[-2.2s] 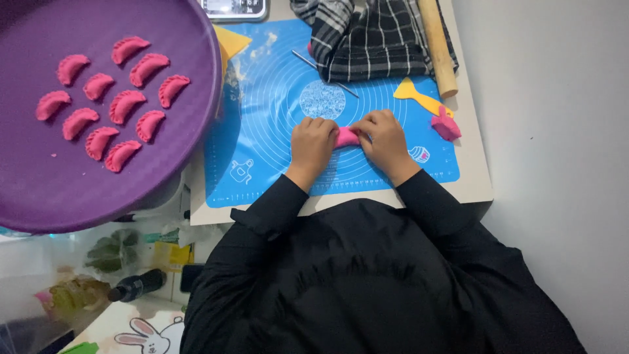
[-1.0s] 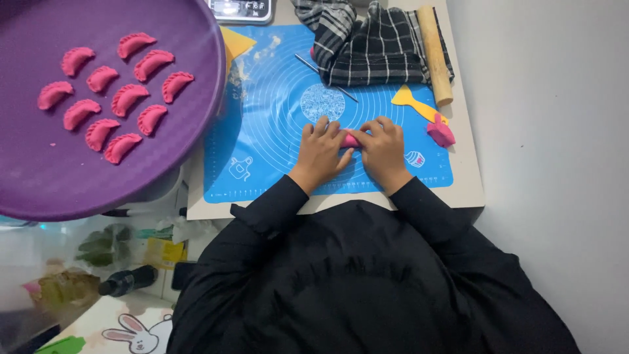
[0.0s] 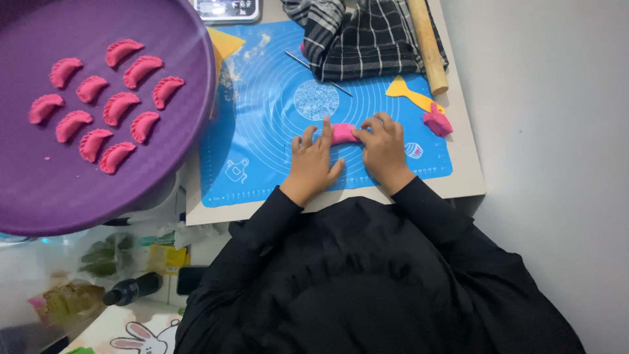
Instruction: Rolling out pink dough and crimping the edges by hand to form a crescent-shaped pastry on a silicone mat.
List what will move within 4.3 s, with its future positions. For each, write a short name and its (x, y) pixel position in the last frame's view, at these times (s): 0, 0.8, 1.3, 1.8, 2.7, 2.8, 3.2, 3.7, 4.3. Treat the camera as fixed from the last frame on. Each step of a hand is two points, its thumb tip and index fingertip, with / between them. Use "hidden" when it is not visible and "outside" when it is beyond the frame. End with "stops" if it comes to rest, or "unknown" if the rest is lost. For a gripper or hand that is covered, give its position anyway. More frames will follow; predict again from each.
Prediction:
pink dough pastry: (343, 134) (342, 132) (324, 128) stops
thin metal stick tool: (318, 74) (318, 74) (318, 74) (323, 74) (377, 90) (360, 106) (328, 127) (328, 126) (328, 116)
left hand: (343, 162)/(327, 118) (327, 152)/(316, 117) (322, 160)/(321, 128) (319, 162)/(315, 131) (325, 161)/(318, 151) (323, 158)/(316, 149) (318, 159)/(314, 148) (319, 161)/(314, 144) (321, 160)/(313, 140)
right hand: (368, 138)/(355, 134) (377, 141)/(362, 144) (371, 125)/(364, 129) (357, 88)/(360, 89) (374, 92)/(370, 96) (356, 111)/(350, 114) (317, 135)/(321, 137) (317, 133)/(320, 137) (318, 121)/(321, 127)

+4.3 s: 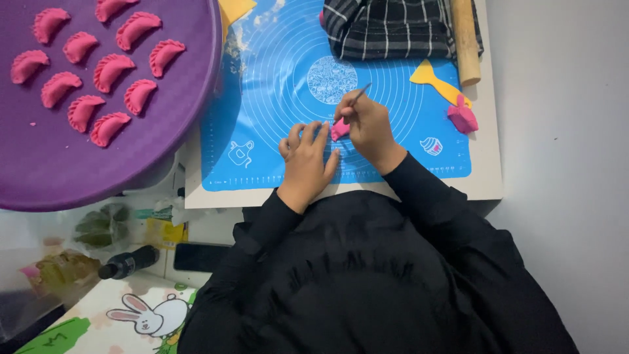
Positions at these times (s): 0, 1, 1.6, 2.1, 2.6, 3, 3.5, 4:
thin metal stick tool: (352, 104) (341, 102) (375, 84) (361, 93) (385, 90) (397, 72) (413, 110) (413, 110)
right hand: (337, 108)/(340, 113) (353, 86)/(353, 95) (367, 84)/(366, 94) (355, 91)/(356, 99) (372, 90)/(372, 99) (392, 75)/(399, 76) (348, 150)/(343, 124) (343, 130)/(343, 126)

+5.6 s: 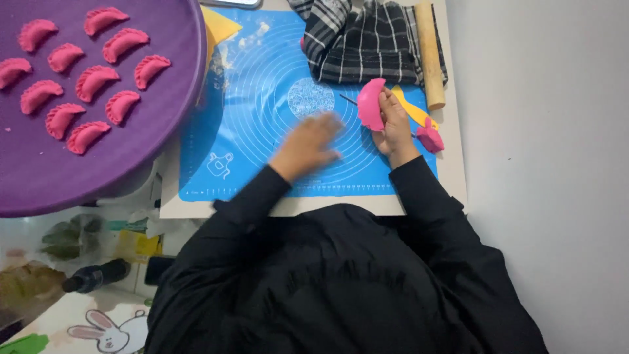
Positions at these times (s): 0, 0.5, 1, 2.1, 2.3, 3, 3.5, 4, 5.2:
pink dough pastry: (371, 104) (371, 104) (370, 104) (340, 76) (329, 95) (330, 105) (332, 108) (333, 109) (338, 118)
left hand: (346, 157)/(344, 123) (354, 167)/(354, 129) (268, 121)/(249, 95) (345, 93)/(338, 68) (334, 94)/(328, 76) (332, 104)/(330, 88) (337, 109)/(335, 93) (340, 112)/(339, 92) (345, 123)/(346, 109)
right hand: (383, 94)/(377, 86) (384, 93)/(378, 87) (381, 93)/(375, 86) (331, 82)/(338, 69) (327, 94)/(328, 84) (336, 94)/(337, 95) (336, 93)/(336, 94) (337, 91)/(334, 90) (334, 93)/(332, 91)

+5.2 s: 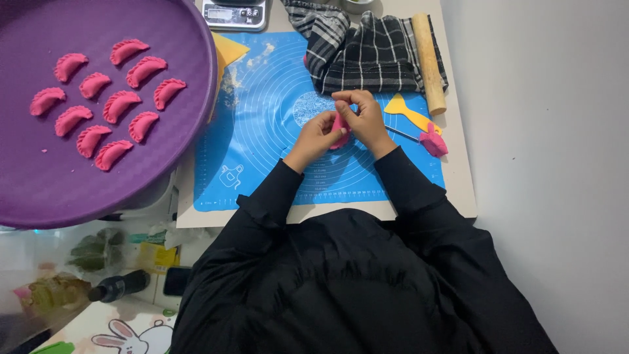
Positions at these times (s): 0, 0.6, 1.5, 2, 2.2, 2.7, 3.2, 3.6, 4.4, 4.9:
pink dough pastry: (339, 125) (339, 124) (332, 111) (329, 107) (329, 107) (327, 103) (332, 104) (330, 101) (323, 97) (320, 95)
left hand: (347, 130)/(348, 117) (351, 132)/(348, 119) (343, 116)/(336, 110) (341, 112)/(334, 100) (343, 114)/(335, 100) (340, 110)/(332, 100) (341, 114)/(339, 119) (342, 111)/(338, 109) (336, 104)/(333, 102) (331, 103)/(329, 99)
right hand: (334, 101)/(332, 100) (340, 99)/(332, 101) (338, 96)/(340, 103) (345, 91)/(338, 92) (338, 96)/(342, 103) (338, 98)/(339, 97) (345, 95)/(346, 104) (353, 93)/(345, 95) (346, 93)/(343, 102) (348, 96)/(337, 102)

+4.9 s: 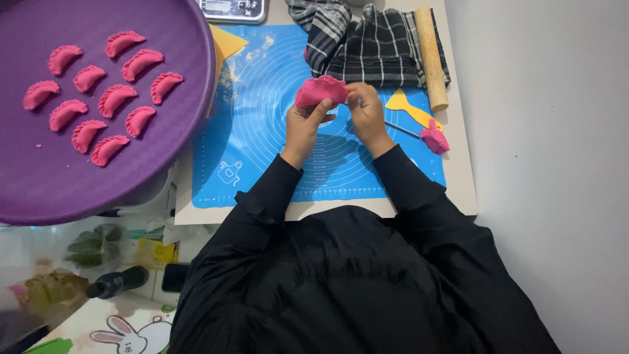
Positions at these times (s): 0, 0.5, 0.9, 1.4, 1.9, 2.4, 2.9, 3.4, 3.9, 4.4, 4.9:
pink dough pastry: (321, 90) (320, 89) (318, 91) (339, 125) (340, 139) (341, 140) (339, 140) (341, 138) (341, 134) stops
left hand: (332, 99)/(330, 94) (329, 97)/(327, 91) (325, 92)/(326, 90) (344, 117)/(342, 126) (351, 126)/(351, 136) (347, 126)/(344, 135) (350, 126)/(347, 135) (347, 129)/(348, 133) (346, 129)/(350, 124) (350, 126)/(354, 119) (339, 116)/(343, 121)
right hand: (350, 92)/(338, 98) (347, 88)/(341, 104) (338, 94)/(339, 104) (349, 93)/(342, 106) (337, 107)/(338, 112) (332, 106)/(335, 112) (337, 106)/(339, 114) (335, 105)/(339, 108) (340, 96)/(344, 107) (339, 97)/(342, 107) (332, 103)/(336, 109)

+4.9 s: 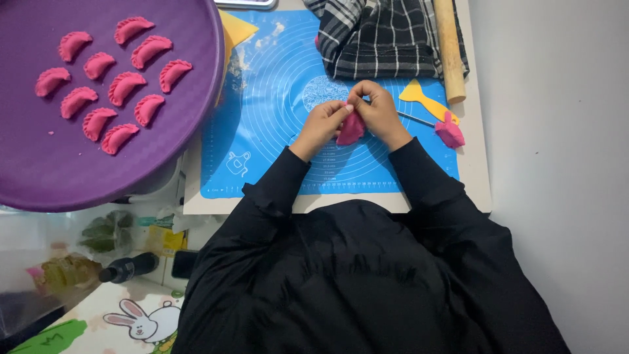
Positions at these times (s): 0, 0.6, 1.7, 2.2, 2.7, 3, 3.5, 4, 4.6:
pink dough pastry: (351, 124) (347, 120) (345, 117) (341, 115) (341, 109) (344, 112) stops
left hand: (350, 108)/(354, 113) (340, 102)/(347, 106) (344, 98)/(343, 106) (338, 97)/(339, 103) (340, 96)/(342, 93) (346, 98)/(344, 96) (350, 100)/(345, 111) (340, 96)/(343, 104) (346, 100)/(345, 104)

